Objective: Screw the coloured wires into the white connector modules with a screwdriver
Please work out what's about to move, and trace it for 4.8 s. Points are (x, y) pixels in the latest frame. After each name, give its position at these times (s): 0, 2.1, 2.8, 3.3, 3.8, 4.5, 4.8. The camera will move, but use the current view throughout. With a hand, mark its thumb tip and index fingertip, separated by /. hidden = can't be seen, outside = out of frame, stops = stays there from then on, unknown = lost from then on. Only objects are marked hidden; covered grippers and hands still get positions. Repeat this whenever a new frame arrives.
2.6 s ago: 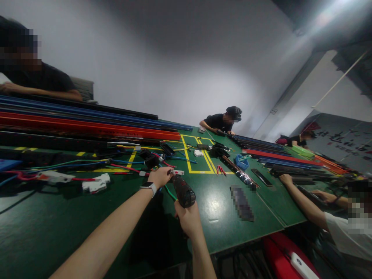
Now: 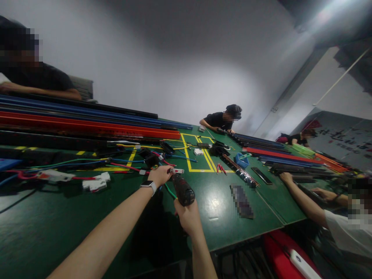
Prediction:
black cordless screwdriver: (183, 191) hidden hidden (200, 167) stops
white connector module with coloured wires: (176, 170) (176, 169) (176, 165) (176, 163) (175, 162) (175, 165) (176, 167)

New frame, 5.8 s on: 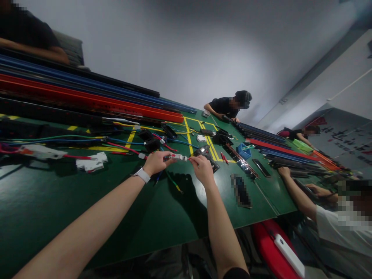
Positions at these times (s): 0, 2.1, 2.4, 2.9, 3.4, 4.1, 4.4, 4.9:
black cordless screwdriver: (208, 158) (215, 180) hidden hidden hidden (200, 187) stops
right hand: (192, 160)/(189, 159) (207, 182)/(208, 181) unknown

